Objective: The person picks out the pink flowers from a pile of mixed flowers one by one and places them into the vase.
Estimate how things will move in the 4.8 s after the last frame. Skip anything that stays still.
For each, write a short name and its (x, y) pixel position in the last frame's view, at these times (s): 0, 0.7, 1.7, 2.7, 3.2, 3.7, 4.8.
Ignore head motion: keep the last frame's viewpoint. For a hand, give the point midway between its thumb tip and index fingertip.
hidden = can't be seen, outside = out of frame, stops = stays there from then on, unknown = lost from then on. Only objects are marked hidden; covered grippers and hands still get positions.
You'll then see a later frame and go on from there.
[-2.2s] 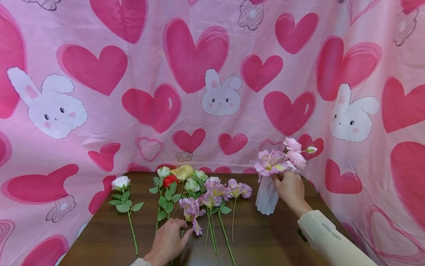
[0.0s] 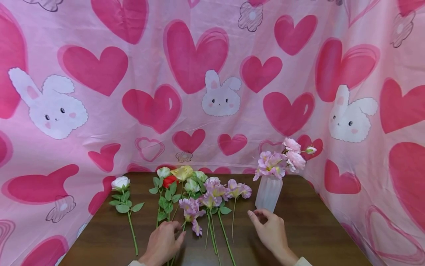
pink-purple iris flower: (191, 214) (191, 214) (189, 209) (198, 197) (203, 196) (211, 196) (224, 198)
left hand: (182, 237) (174, 239) (169, 243) (186, 230) (191, 228) (198, 227) (212, 228)
right hand: (251, 216) (247, 226) (246, 228) (245, 227) (245, 227) (244, 229) (233, 229)

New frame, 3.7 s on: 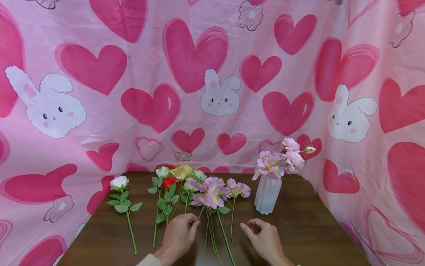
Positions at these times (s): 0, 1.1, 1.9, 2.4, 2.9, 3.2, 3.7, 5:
pink-purple iris flower: (210, 196) (223, 197) (234, 200) (237, 203) (237, 204) (240, 203) (252, 198) (297, 174)
left hand: (198, 226) (211, 228) (219, 230) (221, 233) (222, 234) (222, 233) (212, 228) (203, 226)
right hand: (243, 228) (232, 229) (223, 223) (225, 222) (226, 222) (228, 219) (240, 212) (286, 185)

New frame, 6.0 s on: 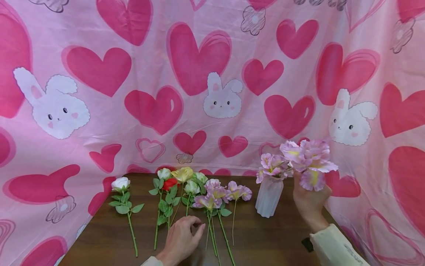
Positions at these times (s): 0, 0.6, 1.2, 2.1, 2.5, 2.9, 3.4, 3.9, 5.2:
pink-purple iris flower: (309, 163) (295, 163) (283, 168) (282, 172) stops
left hand: (204, 229) (203, 230) (204, 230) (203, 230) (203, 231) (203, 232) (203, 233) (206, 233) (208, 242)
right hand: (304, 168) (292, 176) (286, 187) (285, 191) (275, 202) (268, 209) (259, 220) (252, 230) (251, 231)

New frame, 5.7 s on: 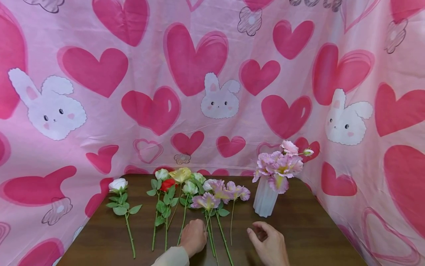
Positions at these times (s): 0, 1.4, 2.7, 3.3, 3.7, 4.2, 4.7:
pink-purple iris flower: (220, 191) (223, 189) (246, 197) (254, 202) (260, 207) (260, 209) (259, 211)
left hand: (203, 238) (206, 239) (218, 247) (224, 248) stops
right hand: (250, 231) (249, 231) (242, 229) (238, 220) stops

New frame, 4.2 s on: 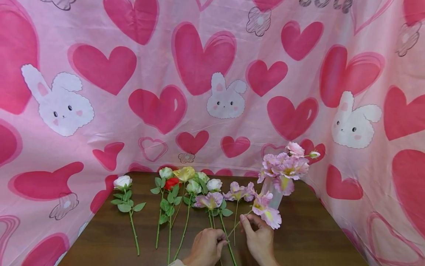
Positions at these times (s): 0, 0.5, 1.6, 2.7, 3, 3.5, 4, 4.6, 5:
pink-purple iris flower: (265, 210) (265, 212) (291, 209) (321, 204) (334, 199) (355, 189) (345, 184) (316, 176) (306, 172)
left hand: (227, 248) (226, 247) (216, 239) (204, 239) stops
right hand: (242, 221) (241, 221) (267, 216) (296, 205) (307, 197) (323, 181) (316, 174) (303, 173) (297, 174)

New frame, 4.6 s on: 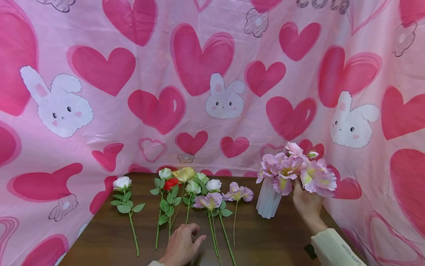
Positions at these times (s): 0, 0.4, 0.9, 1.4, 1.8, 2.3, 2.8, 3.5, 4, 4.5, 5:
pink-purple iris flower: (315, 176) (305, 172) (296, 169) stops
left hand: (202, 240) (202, 240) (202, 241) (203, 241) (204, 241) (205, 241) (207, 241) (211, 240) (214, 238) stops
right hand: (302, 173) (296, 174) (285, 174) (285, 175) (286, 183) (283, 190) (276, 202) (270, 218) (266, 229) (261, 239) (260, 239)

